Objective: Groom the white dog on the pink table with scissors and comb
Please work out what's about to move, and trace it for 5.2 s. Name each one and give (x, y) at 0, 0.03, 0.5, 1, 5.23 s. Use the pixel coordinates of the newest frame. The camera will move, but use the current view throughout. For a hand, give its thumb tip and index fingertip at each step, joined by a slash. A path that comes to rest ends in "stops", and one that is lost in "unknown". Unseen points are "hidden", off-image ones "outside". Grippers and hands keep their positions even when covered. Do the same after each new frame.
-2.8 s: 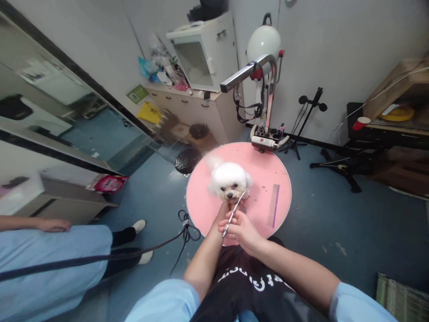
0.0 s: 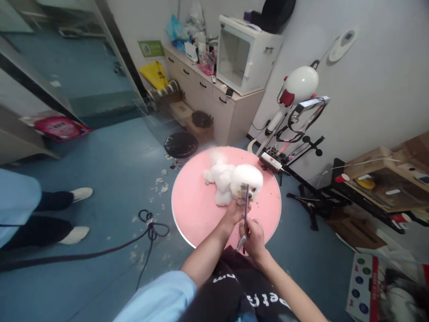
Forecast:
silver curved grooming scissors: (242, 241) (243, 238) (262, 226) (275, 208) (248, 207)
purple metal comb: (246, 204) (245, 204) (264, 214) (254, 234) (254, 234)
right hand: (240, 225)/(236, 228) (241, 224)/(237, 229) (257, 223)/(254, 223) (269, 216)/(272, 224) (260, 221)/(249, 218)

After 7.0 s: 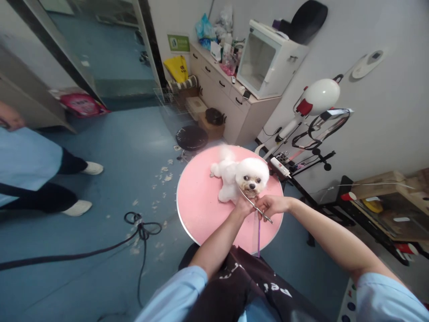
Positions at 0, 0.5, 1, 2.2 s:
silver curved grooming scissors: (255, 207) (249, 206) (248, 205) (255, 232)
purple metal comb: (257, 235) (257, 235) (257, 235) (258, 226)
left hand: (248, 189)/(251, 190) (248, 188)/(251, 189) (251, 191)/(253, 190) (220, 173)/(217, 178)
right hand: (264, 225)/(252, 217) (256, 224)/(245, 214) (253, 222)/(244, 213) (257, 238)/(256, 241)

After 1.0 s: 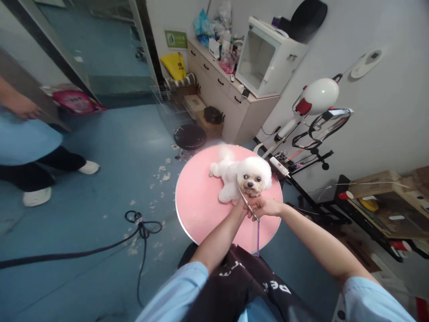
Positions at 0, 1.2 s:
silver curved grooming scissors: (248, 205) (254, 232)
purple metal comb: (257, 236) (257, 226)
left hand: (251, 190)/(253, 189) (219, 173)/(217, 178)
right hand: (253, 222)/(244, 213) (256, 237)/(255, 240)

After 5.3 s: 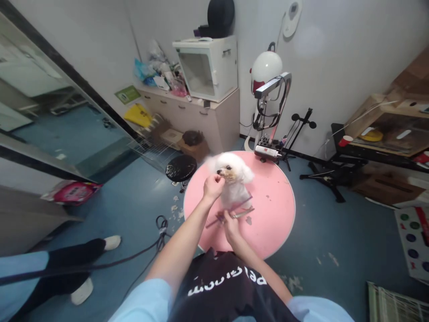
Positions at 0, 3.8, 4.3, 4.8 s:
silver curved grooming scissors: (219, 220) (225, 203) (225, 202) (242, 207)
purple metal comb: (238, 205) (253, 224) stops
left hand: (222, 180)/(222, 185) (218, 187)/(219, 189) stops
right hand: (227, 209)/(224, 211) (222, 206)/(225, 200) (219, 207)/(223, 201) (231, 215)/(231, 213)

